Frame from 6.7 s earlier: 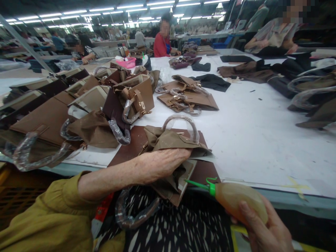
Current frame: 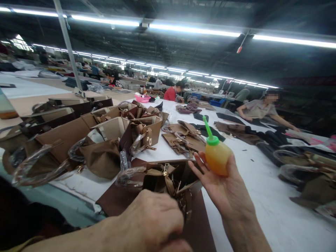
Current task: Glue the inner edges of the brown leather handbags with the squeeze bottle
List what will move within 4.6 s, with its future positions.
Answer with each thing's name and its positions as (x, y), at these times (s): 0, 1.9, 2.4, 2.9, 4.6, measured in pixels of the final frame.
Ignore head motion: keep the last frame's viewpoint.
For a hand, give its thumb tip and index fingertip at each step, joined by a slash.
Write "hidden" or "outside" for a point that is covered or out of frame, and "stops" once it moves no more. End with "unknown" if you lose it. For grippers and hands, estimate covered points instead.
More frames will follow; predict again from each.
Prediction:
glue squeeze bottle with green nozzle: (218, 157) (228, 167) (228, 166) (247, 172) (232, 168)
brown leather handbag with wrapped handles: (171, 200) (191, 203) (188, 189) (197, 213) (194, 197)
left hand: (179, 237)/(174, 239) (170, 193)/(171, 201) unknown
right hand: (231, 153)/(214, 148) (249, 165)/(226, 161) (246, 164)/(224, 159) (263, 165)/(246, 158) (253, 165)/(231, 158)

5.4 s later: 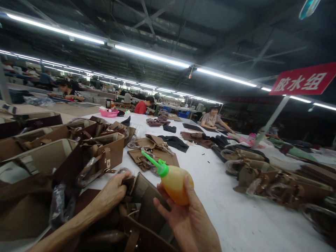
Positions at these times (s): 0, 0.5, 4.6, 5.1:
glue squeeze bottle with green nozzle: (176, 183) (185, 182) hidden (221, 228)
brown leather handbag with wrapped handles: (141, 220) (147, 221) outside outside
left hand: (124, 192)/(131, 187) (140, 195)/(140, 181) (151, 204)/(159, 193) (154, 206)/(156, 197)
right hand: (186, 176)/(176, 174) (193, 174)/(185, 174) unknown

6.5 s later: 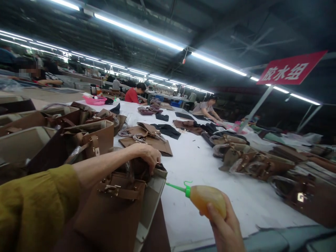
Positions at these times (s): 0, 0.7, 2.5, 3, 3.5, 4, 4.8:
glue squeeze bottle with green nozzle: (207, 200) (200, 203) (203, 197) (197, 192) (195, 196) (194, 201) (186, 221)
brown leather handbag with wrapped handles: (121, 210) (126, 204) (125, 209) (124, 208) (124, 208) (123, 207) (121, 208)
left hand: (150, 174)/(152, 168) (150, 178)/(154, 176) (148, 175)/(150, 171) (148, 176)/(151, 172) (148, 177)/(151, 173) (147, 175)/(151, 172) (145, 176)/(148, 173)
right hand: (211, 199)/(211, 190) (206, 201)/(203, 195) (201, 199)/(206, 188) (195, 192)/(203, 184) unknown

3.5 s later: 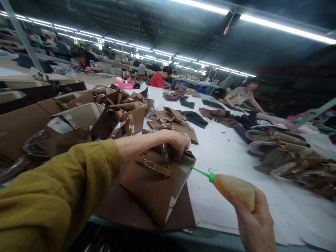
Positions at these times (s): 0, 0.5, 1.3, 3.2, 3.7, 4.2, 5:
glue squeeze bottle with green nozzle: (231, 188) (228, 191) (216, 207) hidden (229, 185) (221, 171) (201, 186)
brown leather handbag with wrapped handles: (156, 178) (156, 177) (154, 178) (161, 168) (162, 160) (160, 161) (157, 165)
left hand: (178, 158)/(181, 155) (177, 156)/(180, 154) (175, 157)/(178, 155) (176, 149)/(179, 149) (177, 147)/(179, 146) (175, 147)/(178, 146) (175, 154)/(176, 154)

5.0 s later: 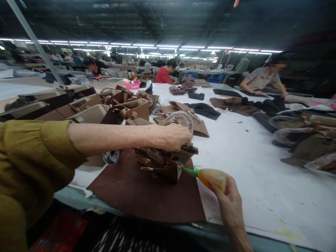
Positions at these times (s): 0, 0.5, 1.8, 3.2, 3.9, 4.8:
glue squeeze bottle with green nozzle: (212, 179) hidden (212, 186) (215, 202) (211, 199) (216, 219)
brown leather handbag with wrapped handles: (160, 157) (159, 158) (153, 162) (145, 183) (144, 184) (143, 185)
left hand: (178, 146)/(180, 146) (175, 153)/(179, 153) (170, 157)/(171, 156) (159, 177)/(168, 170) (160, 178)/(167, 173) (160, 180)/(165, 175)

